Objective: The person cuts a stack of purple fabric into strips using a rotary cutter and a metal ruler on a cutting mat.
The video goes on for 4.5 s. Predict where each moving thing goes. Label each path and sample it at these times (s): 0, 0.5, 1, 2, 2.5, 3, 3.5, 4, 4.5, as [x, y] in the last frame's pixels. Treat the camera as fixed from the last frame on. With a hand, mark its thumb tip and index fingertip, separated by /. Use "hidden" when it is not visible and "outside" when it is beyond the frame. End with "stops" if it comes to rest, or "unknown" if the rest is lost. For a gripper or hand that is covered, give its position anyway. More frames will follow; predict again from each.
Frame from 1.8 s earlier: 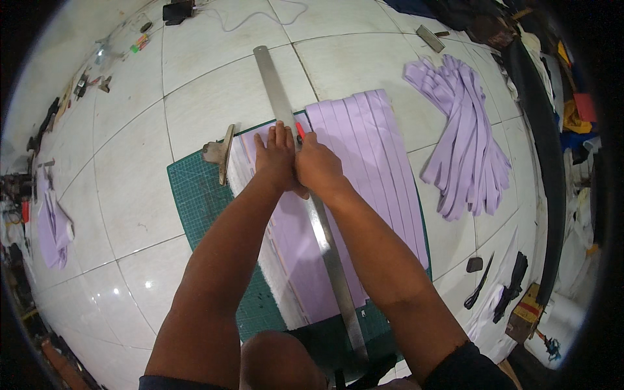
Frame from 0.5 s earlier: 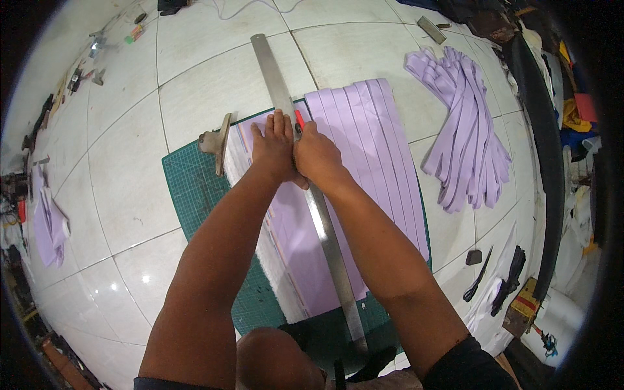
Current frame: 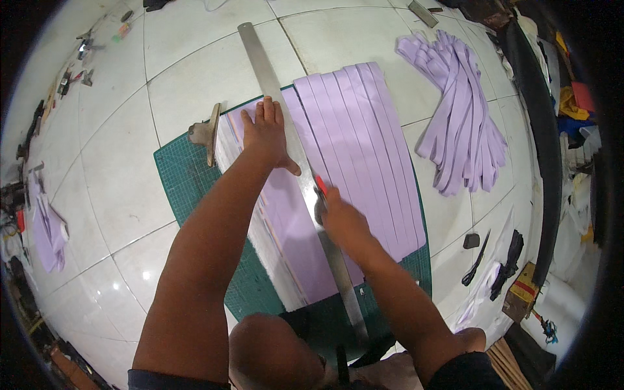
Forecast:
long metal ruler: hidden [311, 177] [308, 178] [311, 181] [302, 190] [305, 182] [305, 181] [307, 177] [306, 186]
red utility knife: [321, 187] [320, 132] [294, 108] [402, 254] [380, 291] [346, 192] [291, 110] [323, 177] [363, 270]
right hand: [326, 211]/[331, 197] [317, 159]/[329, 151] [294, 126]/[302, 120] [389, 270]/[396, 266] [370, 305]/[377, 298] [344, 213]/[351, 209] [293, 132]/[302, 128] [330, 197]/[336, 190] [360, 283]/[367, 281]

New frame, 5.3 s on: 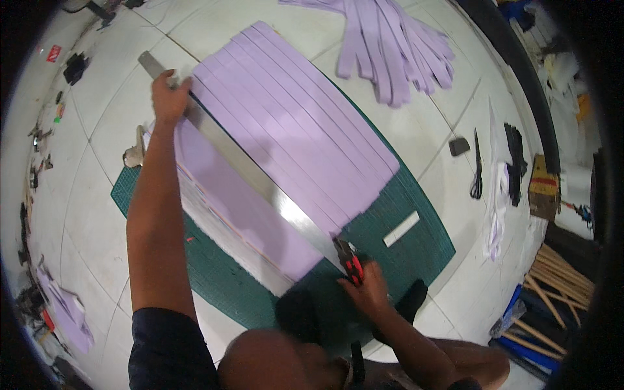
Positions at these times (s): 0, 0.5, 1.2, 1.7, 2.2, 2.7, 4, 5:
long metal ruler: [253, 177] [259, 187] [247, 187] [257, 199] [257, 203] [256, 199] [263, 201] [226, 154]
red utility knife: [351, 265] [342, 272] [335, 271] [416, 222] [417, 211] [394, 221] [374, 210] [240, 52]
small white measuring strip: [401, 228] [401, 228] [401, 228] [401, 234] [403, 230] [367, 242] [350, 238] [196, 83]
left hand: [186, 79]/[173, 72] [181, 120]/[168, 109] [180, 121]/[168, 109] [188, 127]/[168, 115] [199, 156]/[172, 110] [203, 157]/[173, 110] [204, 155]/[174, 108] [192, 127]/[183, 113]
right hand: [341, 282]/[357, 266] [336, 283]/[344, 269] [332, 284]/[342, 272] [401, 228]/[404, 224] [400, 219]/[410, 212] [379, 228]/[381, 219] [359, 222]/[363, 212] [224, 66]/[232, 64]

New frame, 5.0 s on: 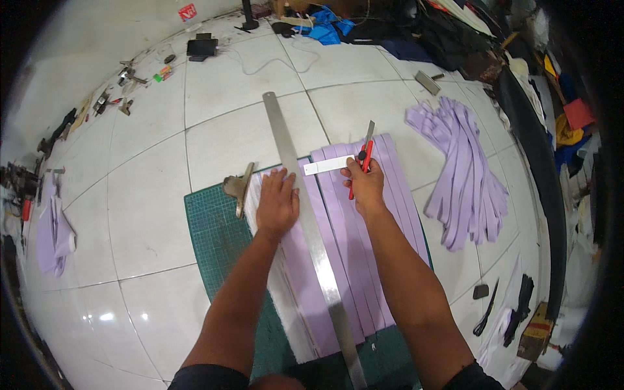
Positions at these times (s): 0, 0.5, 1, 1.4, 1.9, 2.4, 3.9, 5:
long metal ruler: [312, 232] [311, 229] [311, 231] [312, 232] [311, 232] [313, 233] [322, 277] [324, 274]
red utility knife: [366, 155] [360, 149] [354, 152] [353, 153] [352, 152] [351, 151] [367, 287] [341, 292]
small white measuring strip: [329, 165] [325, 161] [322, 164] [321, 164] [321, 163] [322, 164] [425, 353] [425, 353]
left hand: [295, 192]/[293, 175] [295, 191]/[293, 175] [295, 191]/[291, 176] [293, 191]/[290, 176] [294, 191]/[291, 178] [294, 192]/[292, 177] [314, 287]/[302, 225] [318, 291]/[307, 226]
right hand: [349, 159]/[353, 160] [344, 154]/[349, 155] [339, 158]/[345, 159] [338, 158]/[343, 161] [338, 157]/[343, 159] [337, 157]/[342, 158] [363, 304]/[370, 297] [342, 311]/[348, 301]

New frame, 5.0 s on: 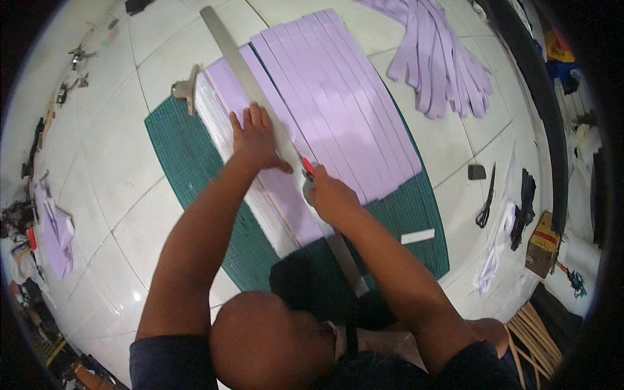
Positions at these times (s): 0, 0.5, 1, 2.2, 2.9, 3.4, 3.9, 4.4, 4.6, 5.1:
red utility knife: [308, 169] [356, 252] [288, 122] [305, 168] [360, 216] [278, 117] [283, 128] [358, 257] [352, 225] [282, 124]
right hand: [313, 189]/[319, 178] [363, 267]/[371, 263] [292, 144]/[301, 138] [313, 187]/[319, 180] [358, 236]/[367, 231] [278, 156]/[294, 131] [291, 148]/[299, 143] [363, 272]/[373, 267] [356, 242]/[366, 236] [282, 146]/[294, 137]

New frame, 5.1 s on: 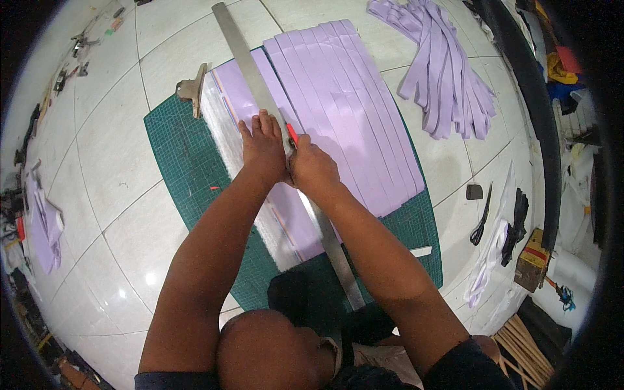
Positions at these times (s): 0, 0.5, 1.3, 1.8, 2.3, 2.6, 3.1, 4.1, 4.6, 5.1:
long metal ruler: [290, 161] [294, 163] [286, 150] [281, 134] [275, 130] [276, 129] [277, 126] [278, 127] stops
red utility knife: [292, 135] [314, 180] [372, 227] [298, 103] [261, 69] [263, 73] [311, 163] [262, 67] [307, 151] [259, 65]
left hand: [286, 171]/[268, 117] [289, 186]/[269, 117] [269, 124]/[249, 77] [264, 127]/[243, 67] [263, 128]/[245, 69] [264, 127]/[246, 67] [264, 128]/[242, 66] [266, 125]/[247, 66] [265, 130]/[243, 68] [259, 119]/[244, 66]
right hand: [291, 157]/[303, 149] [322, 202]/[326, 194] [367, 245]/[375, 239] [300, 125]/[308, 118] [266, 90]/[273, 79] [270, 94]/[276, 88] [317, 178]/[325, 175] [267, 91]/[275, 81] [315, 166]/[323, 162] [259, 86]/[271, 81]

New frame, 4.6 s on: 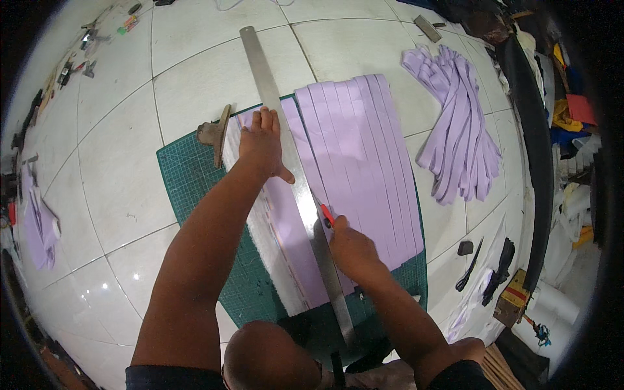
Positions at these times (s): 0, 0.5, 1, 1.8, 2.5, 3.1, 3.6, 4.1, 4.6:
long metal ruler: [299, 185] [298, 186] [299, 186] [299, 186] [296, 187] [299, 198] [292, 195] [304, 210] [294, 191]
red utility knife: [327, 215] [288, 116] [293, 131] [292, 122] [319, 214] [376, 314] [368, 322] [368, 322] [334, 298]
left hand: [286, 184]/[269, 113] [280, 169]/[271, 110] [288, 180]/[273, 110] [283, 175]/[271, 110] [282, 181]/[267, 109] [278, 168]/[265, 108] [286, 102]/[279, 92] [282, 92]/[275, 80] [262, 161]/[255, 146]
right hand: [333, 232]/[340, 226] [286, 140]/[299, 135] [299, 155]/[306, 149] [292, 147]/[305, 142] [322, 237]/[330, 225] [368, 330]/[376, 327] [363, 336]/[369, 334] [358, 335]/[368, 330] [325, 312]/[344, 301]

